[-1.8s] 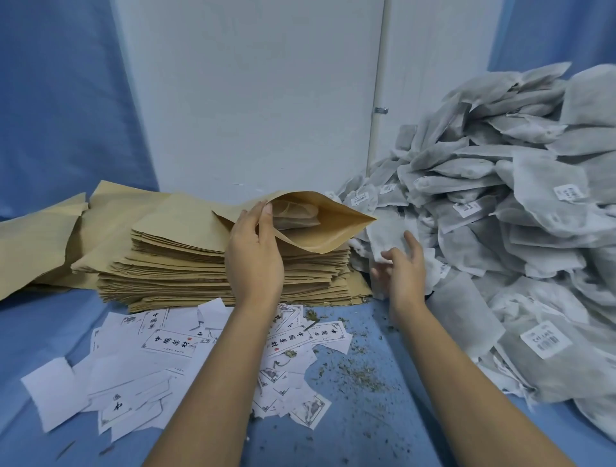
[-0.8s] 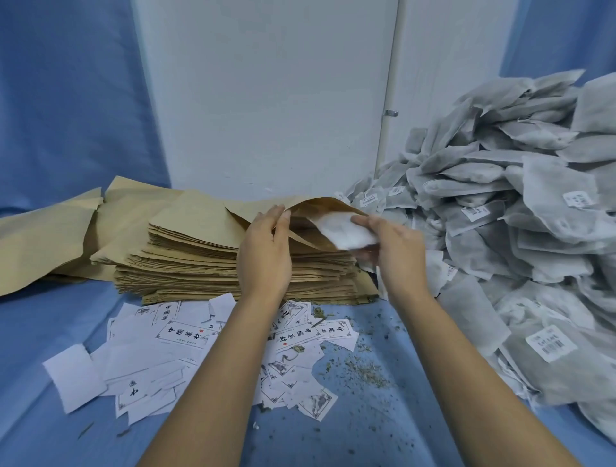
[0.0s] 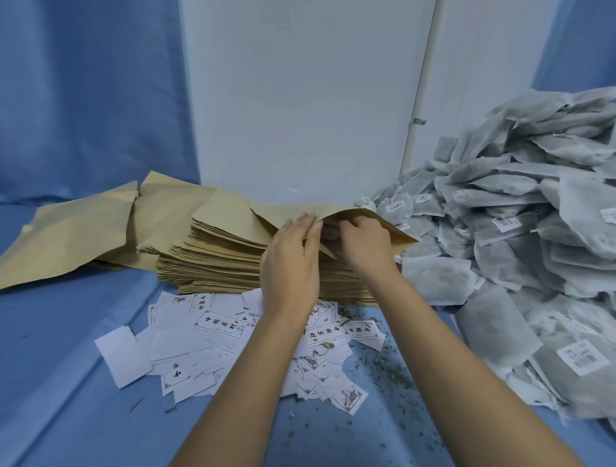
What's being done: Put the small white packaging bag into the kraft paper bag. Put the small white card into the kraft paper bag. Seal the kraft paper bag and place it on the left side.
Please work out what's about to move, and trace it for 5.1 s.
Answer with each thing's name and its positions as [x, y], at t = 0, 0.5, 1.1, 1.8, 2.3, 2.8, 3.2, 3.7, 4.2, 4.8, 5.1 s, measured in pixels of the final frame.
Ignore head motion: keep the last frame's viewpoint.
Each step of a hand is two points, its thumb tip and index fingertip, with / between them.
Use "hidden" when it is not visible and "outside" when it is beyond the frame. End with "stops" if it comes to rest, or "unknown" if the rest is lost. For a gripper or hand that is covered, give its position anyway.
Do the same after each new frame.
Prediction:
kraft paper bag: [325, 221] [321, 224] [318, 234] [318, 234] [318, 232] [324, 235] [329, 238] [331, 236] [336, 241] stops
small white printed card: hidden hidden [316, 331] [317, 325] [324, 249] hidden hidden hidden hidden hidden hidden
left hand: [317, 221]/[313, 209] [306, 226]/[301, 213] [279, 239]/[286, 226] [278, 238]/[285, 226] [288, 235]/[295, 221] [292, 245]/[298, 231] [287, 236]/[278, 234] [320, 272]/[316, 278] [321, 273]/[324, 285] [313, 273]/[303, 276] [308, 271]/[296, 274]
right hand: [343, 221]/[334, 233] [320, 259]/[309, 273] [318, 342]/[349, 328] [322, 312]/[322, 310] [335, 252]/[331, 250] [323, 261]/[319, 272] [292, 266]/[298, 321] [320, 268]/[320, 278] [327, 268]/[334, 282] [338, 268]/[350, 280] [342, 268]/[351, 280]

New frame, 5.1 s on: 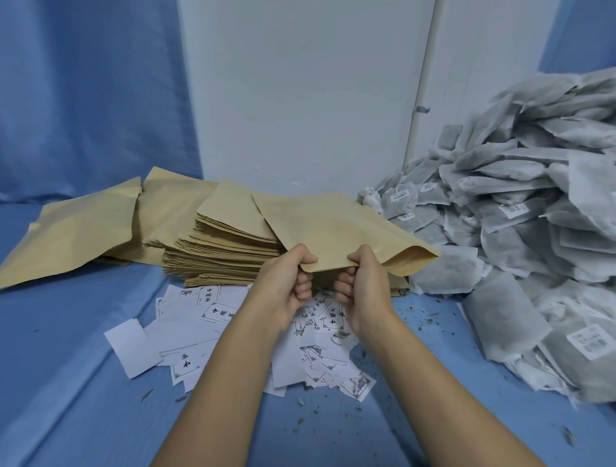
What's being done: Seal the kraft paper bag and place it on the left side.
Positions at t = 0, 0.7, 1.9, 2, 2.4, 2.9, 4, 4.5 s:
kraft paper bag: [339, 231] [328, 229] [284, 227] [276, 225] [260, 223] [280, 224] [298, 230] [244, 202]
left hand: [313, 261]/[302, 264] [316, 255]/[318, 267] [315, 252]/[311, 265] [321, 256]/[319, 269] [316, 260]/[317, 273] [311, 253]/[317, 271] [213, 234]/[243, 244] [232, 237]/[226, 224]
right hand: [348, 257]/[357, 269] [336, 257]/[339, 271] [336, 261]/[350, 273] [329, 262]/[336, 273] [319, 264]/[324, 274] [324, 251]/[321, 272] [348, 259]/[354, 275] [294, 251]/[290, 244]

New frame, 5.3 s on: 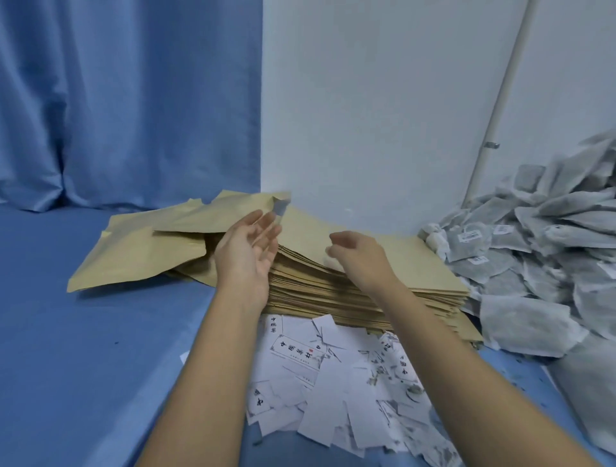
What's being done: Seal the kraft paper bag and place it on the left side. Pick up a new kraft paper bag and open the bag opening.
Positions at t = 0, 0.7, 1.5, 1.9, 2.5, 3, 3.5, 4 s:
kraft paper bag: [371, 256] [365, 262] [389, 263] [387, 266] [387, 266] [387, 264] [395, 267] [404, 233]
left hand: [256, 228]/[262, 214] [301, 253]/[314, 260] [383, 296]/[414, 273] [401, 305]/[409, 293] [392, 304]/[399, 289] [400, 294]/[407, 291] [362, 302]/[382, 277] [379, 276]/[373, 255]
right hand: [330, 246]/[329, 236] [381, 301]/[361, 290] [410, 307]/[411, 296] [404, 312]/[412, 307] [400, 311]/[407, 306] [400, 305]/[416, 310] [423, 296]/[413, 290] [386, 293]/[385, 241]

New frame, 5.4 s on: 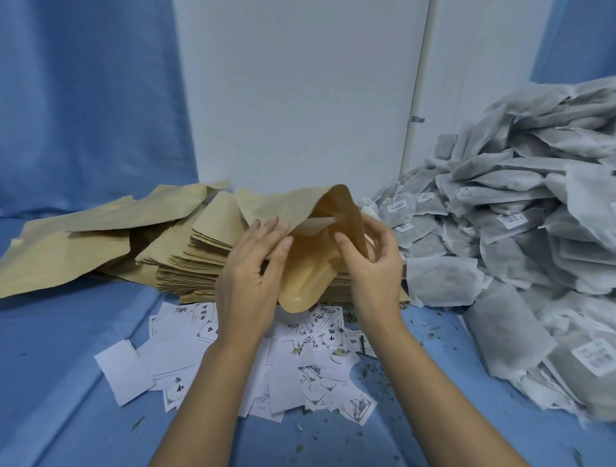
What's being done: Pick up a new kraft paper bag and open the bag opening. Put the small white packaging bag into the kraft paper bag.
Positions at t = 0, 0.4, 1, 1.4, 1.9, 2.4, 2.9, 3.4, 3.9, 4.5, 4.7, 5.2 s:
kraft paper bag: [308, 236] [313, 225] [306, 178] [311, 180] [301, 161] [314, 215] [325, 209] [330, 202] [345, 213] [341, 209] [338, 195] [318, 215]
crumpled bunch of white sachets: [370, 212] [370, 212] [374, 203] [381, 197] [368, 204] [346, 177] [331, 183] [323, 214] [332, 210] [331, 206] [325, 197] [317, 210]
white sachets with barcode label: hidden hidden hidden hidden hidden hidden hidden [415, 205] [415, 205] [415, 205] [409, 206] [366, 182]
left hand: [288, 237]/[285, 211] [259, 214]/[259, 200] [257, 176]/[261, 176] [260, 177]/[270, 189] [255, 159]/[252, 157] [282, 194]/[289, 189] [302, 185]/[311, 192] [303, 195]/[309, 194] [305, 198]/[308, 199] [295, 193]/[304, 199] [285, 185]/[295, 199] [292, 191]/[297, 195]
right hand: [337, 235]/[355, 216] [410, 230]/[397, 218] [365, 212]/[376, 205] [395, 188]/[398, 187] [392, 193]/[385, 188] [375, 153]/[363, 146] [349, 181]/[329, 176] [344, 202]/[346, 219] [388, 223]/[383, 240] [395, 250]/[401, 230] [409, 240]/[413, 222] [390, 195]/[397, 180]

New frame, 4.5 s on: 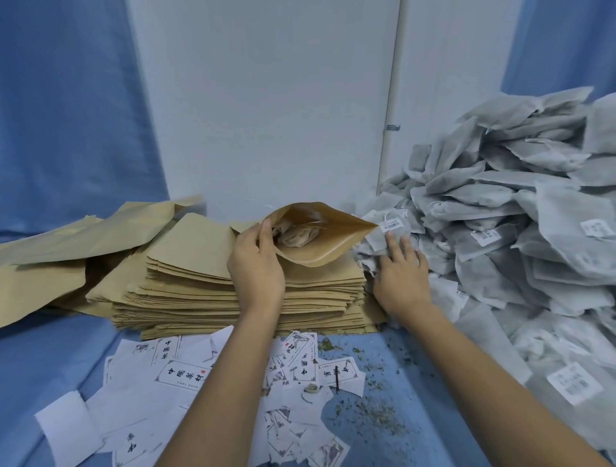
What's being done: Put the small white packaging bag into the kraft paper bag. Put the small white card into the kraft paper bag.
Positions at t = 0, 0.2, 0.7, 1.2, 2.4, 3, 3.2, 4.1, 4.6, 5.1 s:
kraft paper bag: [310, 234] [306, 220] [286, 241] [293, 226] [303, 230] [303, 232] [299, 234] [296, 253] [288, 271] [288, 273]
crumpled bunch of white sachets: [298, 233] [291, 224] [284, 237] hidden hidden hidden hidden hidden hidden hidden
white sachets with barcode label: [387, 229] [381, 229] [323, 221] [307, 228] [300, 229] [301, 233] hidden hidden hidden hidden
small white sachet: hidden hidden hidden hidden [379, 239] [361, 257] [336, 250] [306, 261] [285, 269] [285, 270]
left hand: [259, 220]/[271, 223] [247, 213]/[261, 225] [255, 218]/[263, 221] [261, 216]/[272, 218] [259, 216]/[273, 235] [268, 216]/[281, 234] [283, 232]/[286, 232] [282, 263]/[285, 252] [232, 278]/[234, 268] [229, 275]/[234, 266]
right hand: [372, 269]/[377, 247] [384, 260]/[387, 241] [356, 224]/[361, 211] [353, 234]/[342, 248] [365, 262]/[363, 247] [374, 243]/[363, 235] [350, 241]/[345, 239] [304, 252]/[294, 261] [277, 354]/[257, 353] [278, 345]/[274, 347]

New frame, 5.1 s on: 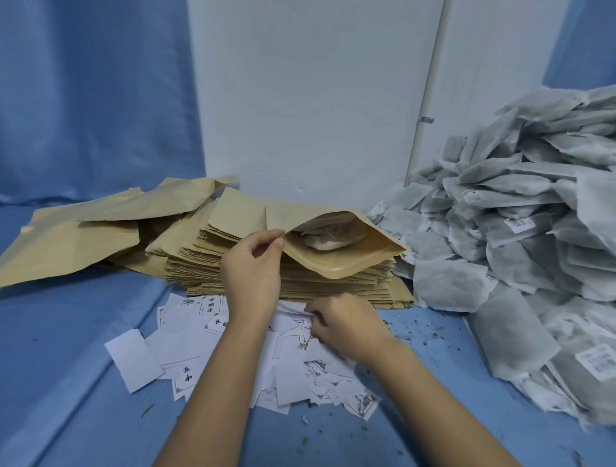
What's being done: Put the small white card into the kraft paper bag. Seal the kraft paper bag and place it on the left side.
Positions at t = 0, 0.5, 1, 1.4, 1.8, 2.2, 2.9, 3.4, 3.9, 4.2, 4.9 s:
kraft paper bag: [332, 238] [329, 237] [340, 237] [341, 235] [344, 237] [348, 241] [348, 244] [345, 245] [333, 244] [321, 245] [296, 240]
small white printed card: [296, 309] [348, 236] [335, 256] hidden hidden hidden hidden hidden hidden hidden hidden
left hand: [278, 236]/[285, 227] [277, 238]/[286, 230] [310, 252]/[318, 248] [300, 241]/[311, 241] [319, 266]/[315, 277] [335, 280]/[334, 287] [329, 277]/[322, 280] [311, 268]/[303, 277] [312, 265]/[315, 273] [324, 271]/[326, 283] [319, 269]/[315, 280]
right hand: [313, 308]/[308, 311] [372, 238]/[361, 230] [349, 263]/[341, 260] [349, 250]/[341, 259] [327, 259]/[331, 302] [337, 275]/[341, 286] [351, 269]/[364, 282] [356, 270]/[363, 280] [347, 270]/[352, 283] [335, 275]/[338, 292] [340, 277]/[350, 287]

